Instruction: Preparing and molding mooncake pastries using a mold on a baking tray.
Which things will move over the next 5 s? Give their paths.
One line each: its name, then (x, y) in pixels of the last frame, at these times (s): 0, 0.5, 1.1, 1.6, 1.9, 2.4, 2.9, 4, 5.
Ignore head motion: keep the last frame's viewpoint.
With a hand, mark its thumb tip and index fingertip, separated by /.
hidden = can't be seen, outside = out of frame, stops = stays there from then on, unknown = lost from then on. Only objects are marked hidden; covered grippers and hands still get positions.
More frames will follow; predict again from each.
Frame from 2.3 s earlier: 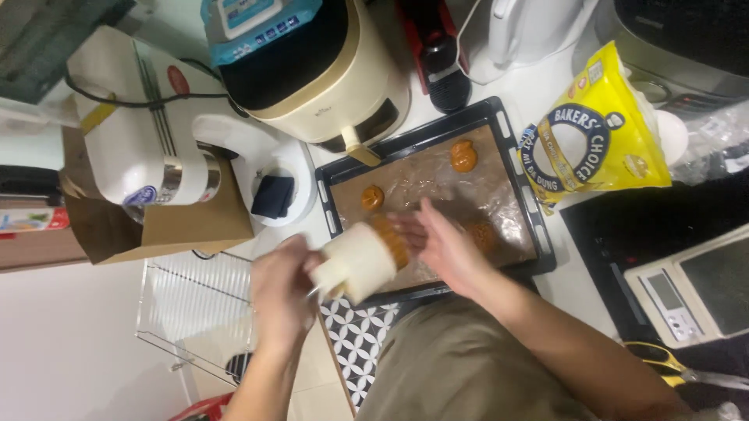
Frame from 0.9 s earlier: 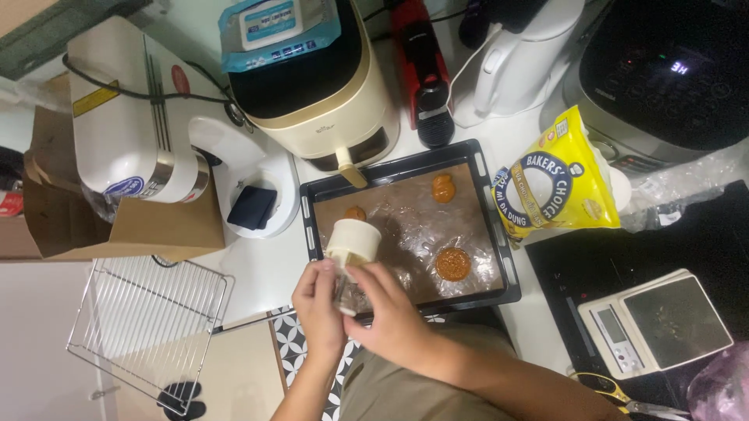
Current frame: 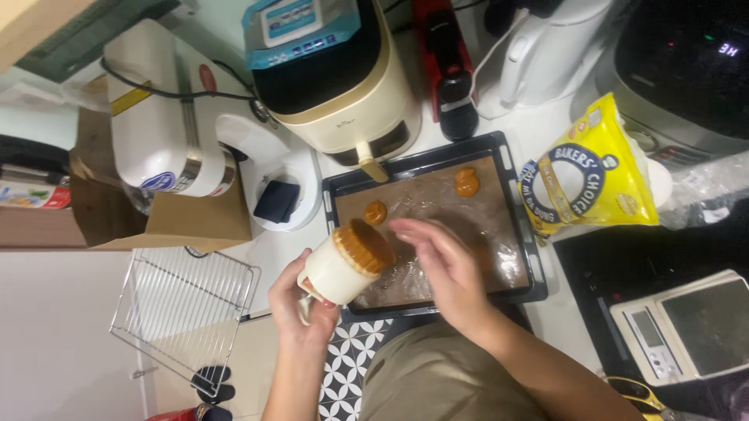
cream plastic mooncake mold: (339, 269) (343, 316) (356, 329) (361, 347) (360, 350) (366, 352) (356, 361) (390, 326) (369, 323)
round patterned mooncake: (367, 244) (370, 313) (369, 292) (403, 327) (407, 341) (416, 352) (366, 350) (418, 311) (396, 300)
left hand: (303, 256)/(313, 253) (322, 288)/(327, 289) (325, 308)/(346, 283) (325, 322)/(340, 329) (324, 331)/(337, 350) (329, 339)/(342, 358) (327, 321)/(346, 318) (352, 309)/(370, 296) (329, 306)/(349, 293)
right hand: (417, 246)/(400, 222) (397, 399)/(390, 328) (413, 332)/(406, 289) (524, 260)/(399, 248) (526, 278)/(391, 258) (549, 316)/(399, 263) (594, 369)/(398, 256) outside/(404, 239) (426, 332)/(425, 310)

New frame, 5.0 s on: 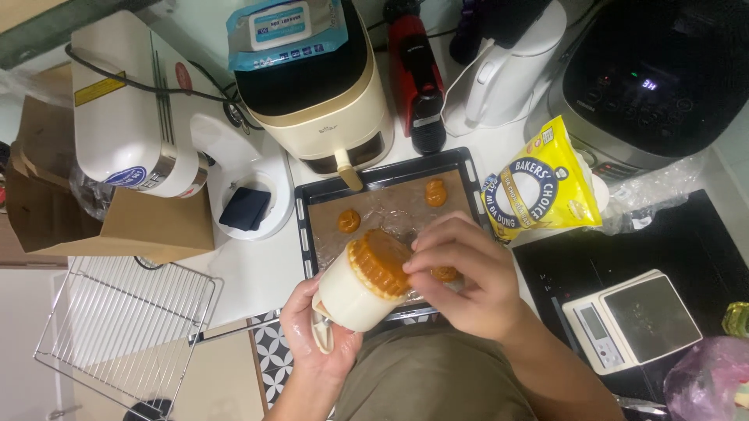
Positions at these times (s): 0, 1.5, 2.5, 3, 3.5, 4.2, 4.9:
cream plastic mooncake mold: (356, 291) (345, 281) (348, 290) (354, 298) (342, 315) (339, 337) (349, 347)
round patterned mooncake: (383, 261) (379, 260) (375, 259) (373, 266) (370, 280) (371, 295) (377, 304)
left hand: (317, 275)/(336, 263) (314, 285)/(306, 300) (328, 313)/(316, 326) (346, 335)/(323, 344) (333, 387)/(329, 365) (318, 389)/(333, 378) (330, 403)/(343, 387)
right hand: (412, 282)/(411, 259) (395, 286)/(382, 259) (383, 276)/(355, 261) (379, 281)/(350, 266) (387, 280)/(353, 263) (389, 283)/(357, 276) (385, 289)/(359, 297)

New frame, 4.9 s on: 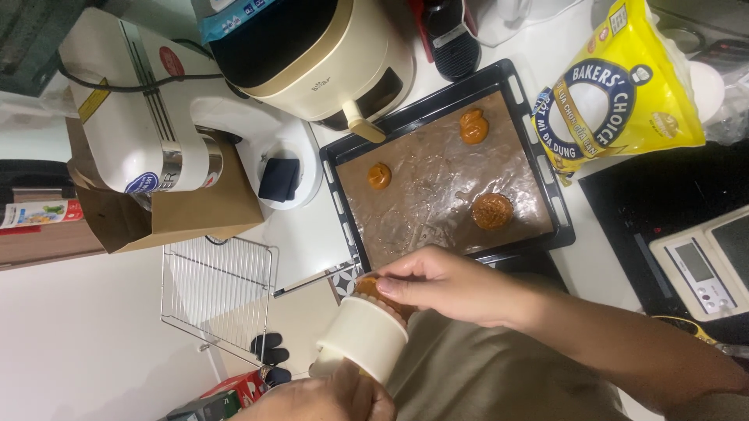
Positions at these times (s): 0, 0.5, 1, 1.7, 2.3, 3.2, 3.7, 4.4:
cream plastic mooncake mold: (364, 338) (371, 341) (369, 268) (353, 235) (354, 231) (359, 226) (372, 214) (370, 208)
round patterned mooncake: (382, 292) (392, 301) (398, 245) (381, 200) (389, 208) (387, 196) hidden hidden
left hand: (352, 398)/(362, 382) (363, 398)/(369, 392) (345, 296)/(338, 310) (313, 233)/(321, 258) (314, 218)/(322, 236) (315, 228)/(322, 249) (355, 202)/(354, 211) (364, 222)/(362, 228)
right hand: (380, 283)/(359, 291) (378, 290)/(366, 305) (406, 197)/(377, 225) (390, 213)/(374, 196) (390, 226)/(379, 209) (432, 179)/(396, 184) (410, 177)/(388, 195) (409, 182)/(398, 201)

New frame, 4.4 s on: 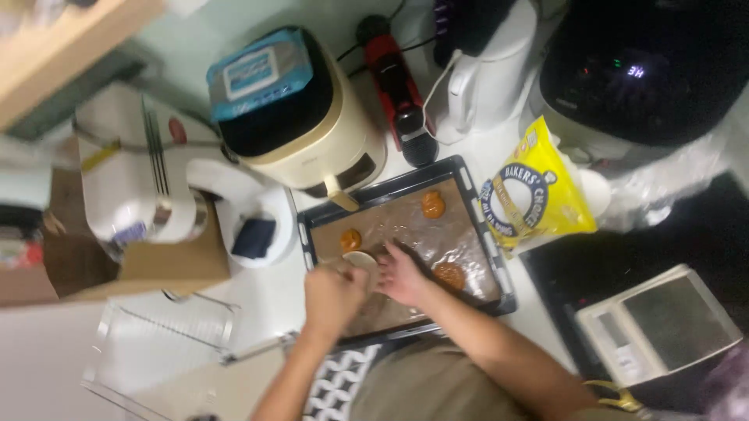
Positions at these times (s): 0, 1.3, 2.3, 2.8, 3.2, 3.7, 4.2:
cream plastic mooncake mold: (360, 268) (323, 344) (340, 333) (338, 327) (344, 326) (344, 287) (336, 283)
round patterned mooncake: hidden (372, 323) (375, 305) (371, 302) (376, 291) (375, 276) (374, 268)
left hand: (354, 279)/(351, 285) (277, 336)/(280, 358) (296, 327)/(302, 349) (293, 320)/(300, 337) (301, 324)/(304, 345) (306, 270)/(310, 287) (298, 264)/(302, 277)
right hand: (390, 247)/(378, 263) (412, 314)/(399, 293) (386, 323)/(380, 285) (385, 315)/(374, 282) (385, 309)/(376, 274) (388, 286)/(378, 296) (379, 283)/(374, 253)

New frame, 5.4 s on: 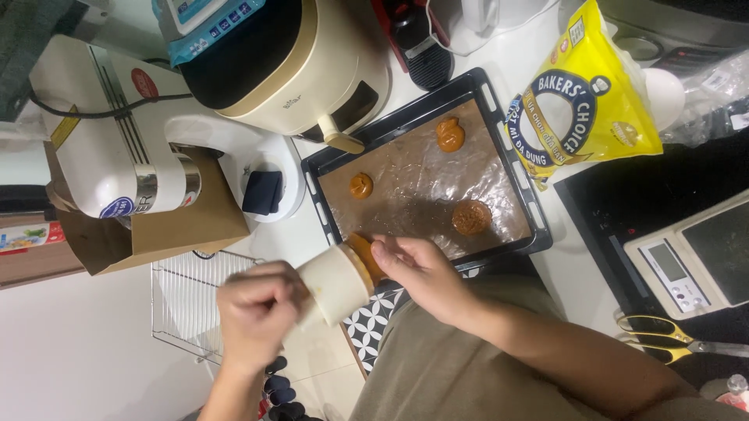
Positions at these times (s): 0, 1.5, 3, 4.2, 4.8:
cream plastic mooncake mold: (335, 283) (363, 318) (364, 298) (307, 299) (305, 306)
round patterned mooncake: (365, 255) (378, 277) (392, 271) (394, 229) (396, 209)
left hand: (294, 292)/(286, 310) (360, 397)/(360, 371) (370, 343)/(357, 351) (269, 286)/(280, 298) (266, 300)/(276, 314)
right hand: (377, 250)/(357, 246) (383, 268)/(357, 265) (366, 242)/(367, 276) (396, 198)/(379, 212) (393, 189)/(395, 181)

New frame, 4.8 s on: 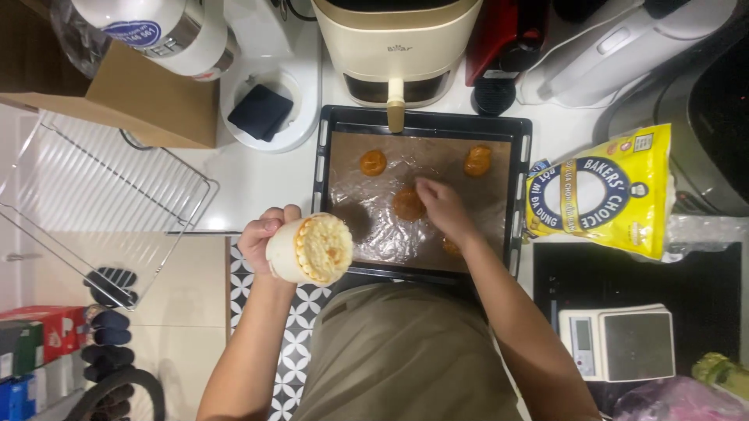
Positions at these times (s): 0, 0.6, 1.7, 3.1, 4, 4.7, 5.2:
cream plastic mooncake mold: (308, 249) (284, 262) (258, 211) (299, 208) (344, 258) (350, 264) (348, 266)
round patterned mooncake: (408, 203) (396, 213) (383, 211) hidden (442, 227) stops
left hand: (270, 224)/(273, 243) (247, 256)/(252, 266) (254, 195)/(245, 204) (266, 206)/(273, 207) (319, 238)/(326, 240) (317, 242)/(325, 250) (310, 244)/(323, 257)
right hand: (419, 185)/(417, 180) (388, 229)/(402, 190) (378, 227)/(379, 196) (409, 219)/(416, 192) (370, 288)/(363, 274) (380, 294)/(384, 281) (392, 289)/(398, 275)

